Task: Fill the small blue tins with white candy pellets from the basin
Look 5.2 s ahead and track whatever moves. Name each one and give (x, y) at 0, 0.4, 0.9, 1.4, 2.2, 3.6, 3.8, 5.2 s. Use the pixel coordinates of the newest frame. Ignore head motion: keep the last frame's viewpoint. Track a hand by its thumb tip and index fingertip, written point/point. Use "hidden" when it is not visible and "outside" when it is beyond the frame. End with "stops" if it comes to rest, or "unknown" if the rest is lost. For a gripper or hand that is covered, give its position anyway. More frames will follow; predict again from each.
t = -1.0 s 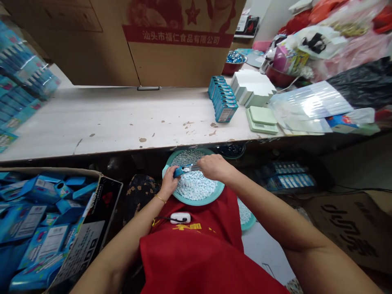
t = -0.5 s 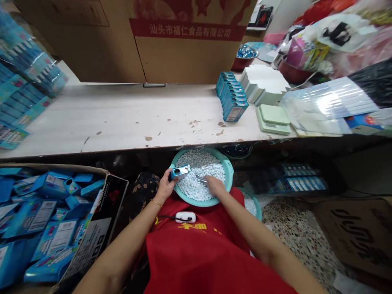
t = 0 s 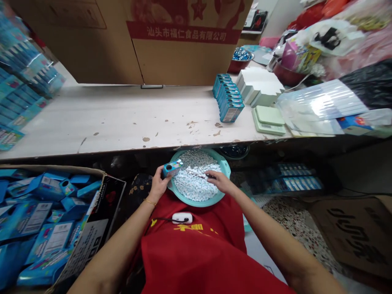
metal scoop: (197, 172) (197, 171) (200, 170) (209, 164) (204, 170) (223, 116) (231, 103) (198, 183)
small blue tin: (171, 168) (182, 172) (181, 173) (184, 169) (186, 173) (227, 128) (232, 116) (235, 119)
left hand: (172, 175)/(168, 167) (180, 179)/(181, 170) (180, 178)/(177, 170) (184, 177)/(179, 170) (187, 179)/(183, 172) (175, 164)/(169, 152) (125, 170)/(116, 160) (78, 207)/(73, 198)
right hand: (207, 180)/(203, 174) (207, 175)/(204, 173) (209, 172)/(206, 170) (223, 170)/(217, 165) (217, 174)/(212, 169) (235, 123)/(231, 117) (239, 115)/(236, 107) (204, 189)/(202, 184)

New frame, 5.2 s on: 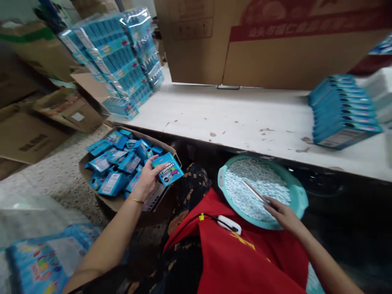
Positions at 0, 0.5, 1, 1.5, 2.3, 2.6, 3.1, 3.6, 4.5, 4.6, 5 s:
metal scoop: (256, 194) (271, 200) (255, 190) (269, 183) (267, 187) (275, 186) (283, 173) (290, 185) (278, 184) (281, 196) (255, 188)
small blue tin: (167, 169) (204, 200) (205, 197) (211, 177) (251, 185) (248, 183) (270, 185) (275, 195) (252, 184) (239, 176) (226, 171)
left hand: (165, 165)/(161, 158) (196, 205)/(208, 192) (195, 196)/(209, 192) (209, 185)/(214, 176) (248, 192)/(255, 183) (250, 190)/(253, 179) (220, 192)/(214, 185) (177, 161)/(176, 161) (254, 191)/(251, 180) (242, 182)/(238, 173) (228, 175)/(224, 168)
right hand: (265, 204)/(261, 198) (285, 208)/(277, 203) (255, 194)/(253, 187) (282, 197)/(276, 188) (282, 194)/(278, 193) (282, 194)/(281, 186) (275, 193)/(280, 185) (281, 204)/(286, 196) (292, 198)/(283, 195) (294, 205)/(288, 202) (255, 189)/(254, 186)

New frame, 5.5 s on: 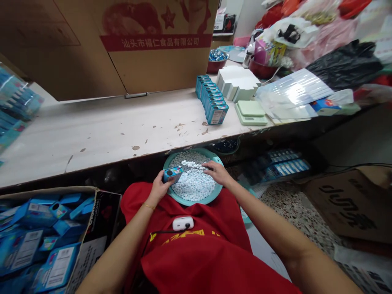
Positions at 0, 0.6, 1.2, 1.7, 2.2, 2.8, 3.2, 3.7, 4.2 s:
metal scoop: (195, 165) (191, 171) (193, 179) (189, 170) (190, 172) (193, 181) (193, 176) (186, 174) (192, 172)
small blue tin: (173, 173) (182, 175) (165, 175) (175, 174) (176, 176) (168, 175) (163, 176) (175, 178) (173, 178)
left hand: (174, 180)/(171, 174) (182, 180)/(180, 172) (169, 180)/(164, 175) (176, 179)/(173, 172) (178, 182)/(176, 173) (170, 180)/(166, 174) (167, 179)/(162, 173) (177, 182)/(175, 174) (174, 182)/(170, 175)
right hand: (203, 171)/(200, 167) (202, 168)/(201, 168) (193, 183)/(190, 179) (202, 174)/(197, 170) (198, 174)/(197, 173) (197, 182)/(194, 181) (201, 181)/(196, 176) (196, 176)/(195, 176) (204, 174)/(201, 171)

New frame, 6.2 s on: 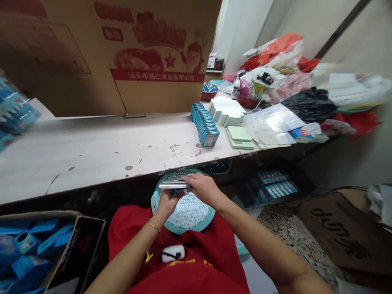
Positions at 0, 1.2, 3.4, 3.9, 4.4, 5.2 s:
metal scoop: (174, 185) (189, 201) hidden hidden (180, 207) (187, 194)
small blue tin: (178, 190) (212, 144) stops
small blue tin: hidden (64, 244) (107, 267) outside (123, 242) (171, 198)
left hand: (183, 192)/(181, 182) (72, 245)/(63, 240) (104, 268)/(106, 256) outside/(72, 283) (125, 249)/(120, 235) (174, 202)/(173, 192)
right hand: (190, 189)/(183, 179) (192, 211)/(190, 204) unknown

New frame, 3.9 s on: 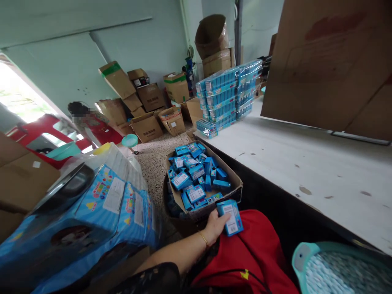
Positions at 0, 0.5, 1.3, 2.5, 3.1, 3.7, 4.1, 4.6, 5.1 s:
small blue tin: (230, 218) (276, 236) (362, 282) (342, 260) (327, 248) (355, 278) (341, 262) (322, 248) (345, 269)
left hand: (233, 214)/(232, 210) (278, 243)/(274, 227) (364, 293)/(374, 282) (341, 270)/(336, 252) (331, 259)/(322, 241) (348, 282)/(362, 275) (335, 268)/(335, 252) (327, 260)/(319, 242) (344, 277)/(352, 265)

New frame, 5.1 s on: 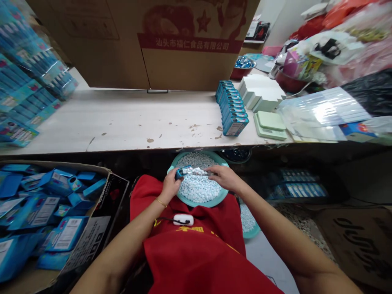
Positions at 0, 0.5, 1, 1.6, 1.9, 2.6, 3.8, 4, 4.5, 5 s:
metal scoop: (196, 171) (196, 172) (194, 180) (197, 171) (195, 174) (208, 181) (192, 178) (198, 175) (195, 164) (228, 123)
small blue tin: (181, 173) (182, 174) (174, 174) (180, 174) (184, 175) (179, 175) (181, 177) (179, 177) (197, 171) (233, 132)
left hand: (182, 177)/(181, 169) (181, 179)/(181, 170) (175, 179)/(171, 172) (180, 178)/(178, 170) (183, 181)/(183, 172) (177, 182)/(176, 172) (178, 183)/(180, 174) (178, 183)/(178, 173) (200, 173)/(198, 159) (179, 173)/(177, 166)
right hand: (210, 177)/(205, 172) (208, 174)/(206, 173) (195, 185)/(192, 180) (209, 179)/(204, 173) (206, 178)/(204, 177) (218, 185)/(212, 182) (202, 181)/(200, 179) (212, 180)/(206, 174) (213, 168)/(205, 158) (242, 128)/(237, 121)

